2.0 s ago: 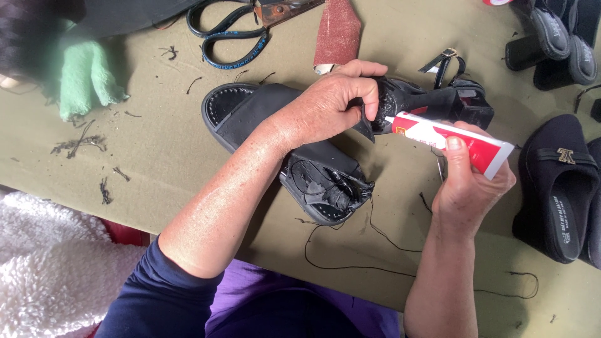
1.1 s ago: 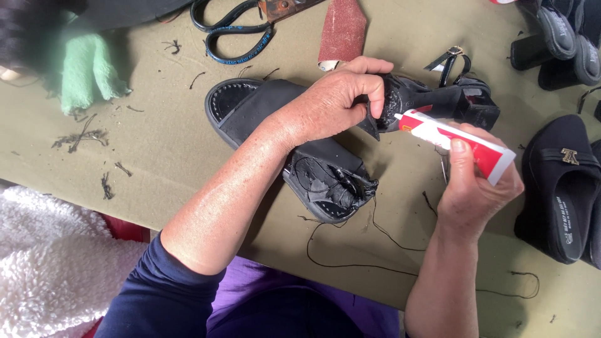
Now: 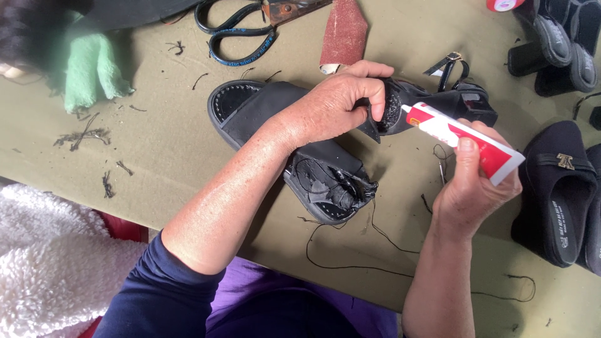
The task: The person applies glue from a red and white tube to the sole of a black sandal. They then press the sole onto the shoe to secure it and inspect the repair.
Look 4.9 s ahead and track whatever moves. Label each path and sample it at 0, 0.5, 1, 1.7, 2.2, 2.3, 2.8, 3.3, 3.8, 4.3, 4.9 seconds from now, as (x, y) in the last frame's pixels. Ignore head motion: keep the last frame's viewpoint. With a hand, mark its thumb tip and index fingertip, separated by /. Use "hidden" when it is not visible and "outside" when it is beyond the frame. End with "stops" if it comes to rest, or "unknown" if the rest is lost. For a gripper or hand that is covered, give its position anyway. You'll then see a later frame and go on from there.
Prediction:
red and white glue tube: (464, 141) (471, 143) (454, 147) (446, 141) (455, 135) (441, 136) (496, 147) (521, 142) (526, 142) (531, 145) (536, 146)
black high-heeled sandal with ankle strap: (424, 103) (425, 103) (424, 105) (429, 100) (431, 99) (432, 100) (432, 107) (425, 104) (427, 108) (430, 112) (434, 125)
left hand: (353, 114)/(376, 120) (354, 114)/(377, 120) (355, 114)/(376, 120) (363, 114)/(380, 119) (365, 115)/(381, 119) (365, 117)/(381, 120) (367, 115)/(406, 104) (385, 129)/(401, 60) (390, 130)/(400, 85) (404, 105)/(408, 80) (384, 103)/(403, 103)
right hand: (465, 138)/(475, 126) (472, 142)/(479, 132) (456, 144)/(460, 133) (441, 134)/(451, 127) (454, 130)/(468, 122) (440, 130)/(450, 122) (498, 148)/(505, 134) (532, 146)/(543, 131) (542, 149)/(554, 133) (553, 153)/(553, 131) (557, 153)/(555, 132)

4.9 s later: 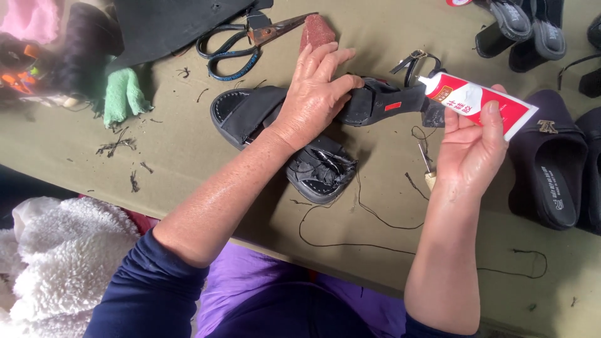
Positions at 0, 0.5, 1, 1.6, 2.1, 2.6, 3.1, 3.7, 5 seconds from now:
red and white glue tube: (479, 103) (479, 103) (476, 103) (478, 103) (473, 104) (472, 101) (474, 106) (503, 79) (443, 95)
black high-heeled sandal with ankle strap: (388, 100) (387, 101) (381, 101) (387, 102) (386, 101) (389, 96) (378, 71) (377, 69) (374, 76)
left hand: (344, 89)/(356, 85) (339, 112)/(332, 118) (329, 121)/(319, 123) (352, 95)/(356, 89) (349, 99)/(358, 86) (359, 112)/(369, 68) (351, 93)/(348, 60) (354, 96)/(355, 59) (353, 91)/(346, 59)
right hand: (491, 104)/(497, 90) (491, 104)/(498, 90) (490, 105)/(497, 90) (492, 106)/(501, 90) (488, 105)/(496, 90) (499, 102)/(492, 90) (513, 110)/(505, 106) (506, 111)/(515, 105) (456, 110)/(467, 102)

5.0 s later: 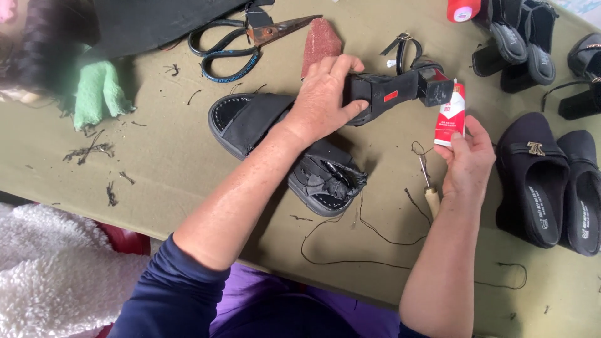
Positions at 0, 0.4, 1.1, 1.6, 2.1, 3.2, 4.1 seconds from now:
red and white glue tube: (451, 115) (433, 115) stops
black high-heeled sandal with ankle strap: (387, 92) (378, 94) (368, 98) stops
flat black slide sandal with white stitching: (286, 154) (268, 150) stops
left hand: (363, 105)/(359, 72) (311, 122)/(319, 81) (310, 114)/(315, 91) (309, 111)/(317, 90) (328, 109)/(316, 88) stops
right hand: (459, 130)/(467, 121) (455, 132)/(470, 115) (355, 127)/(374, 81) (362, 112)/(385, 76) (347, 100)/(363, 71) (374, 91)/(369, 75) (333, 122)/(369, 66)

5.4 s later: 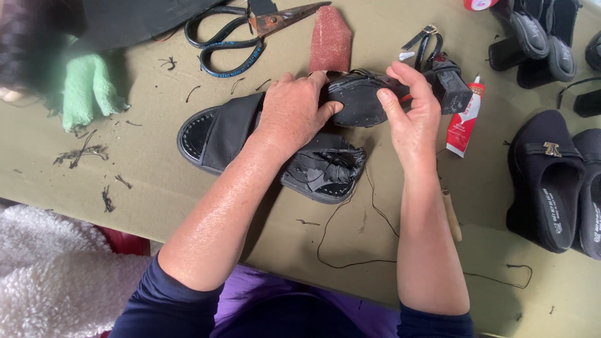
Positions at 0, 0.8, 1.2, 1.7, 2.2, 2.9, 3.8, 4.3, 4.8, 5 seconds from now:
black high-heeled sandal with ankle strap: (385, 96) (397, 96) (398, 87) (372, 104) (365, 97) (393, 92) (366, 98) (360, 96) (358, 80) (358, 77)
left hand: (338, 106)/(321, 90) (335, 107)/(329, 87) (332, 87)/(329, 63) (310, 43)/outside (355, 83)/outside (349, 79)/(346, 32) (355, 78)/(349, 22) (344, 77)/(335, 50) (344, 86)/(336, 53) (344, 83)/(336, 55)
right hand: (382, 91)/(394, 66) (476, 52)/(476, 80) (460, 62)/(459, 68) (452, 143)/(435, 128) (417, 164)/(410, 169) (425, 171)/(408, 165) (411, 166)/(392, 164) (442, 180)/(454, 156) (362, 117)/(364, 70) (365, 119)/(365, 68)

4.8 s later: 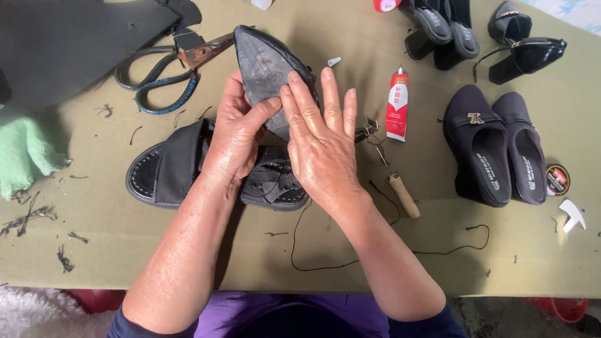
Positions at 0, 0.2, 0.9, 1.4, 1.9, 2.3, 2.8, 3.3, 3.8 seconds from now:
black high-heeled sandal with ankle strap: (285, 94) (284, 92) (277, 96) (280, 102) (286, 114) (295, 115) (299, 128) (322, 118) (348, 102)
left hand: (275, 101)/(261, 74) (274, 99)/(261, 76) (263, 91)/(254, 78) (259, 90)/(252, 77) (262, 88)/(257, 74) (259, 88)/(257, 62) (264, 90)/(264, 54) (245, 87)/(244, 53) (317, 132)/(302, 83)
right hand: (296, 126)/(284, 86) (300, 128)/(284, 84) (291, 134)/(269, 95) (290, 139)/(292, 104) (396, 188)/(393, 161) (398, 174)/(362, 161) (384, 167)/(340, 168) (385, 172)/(361, 163) (392, 170)/(362, 160)

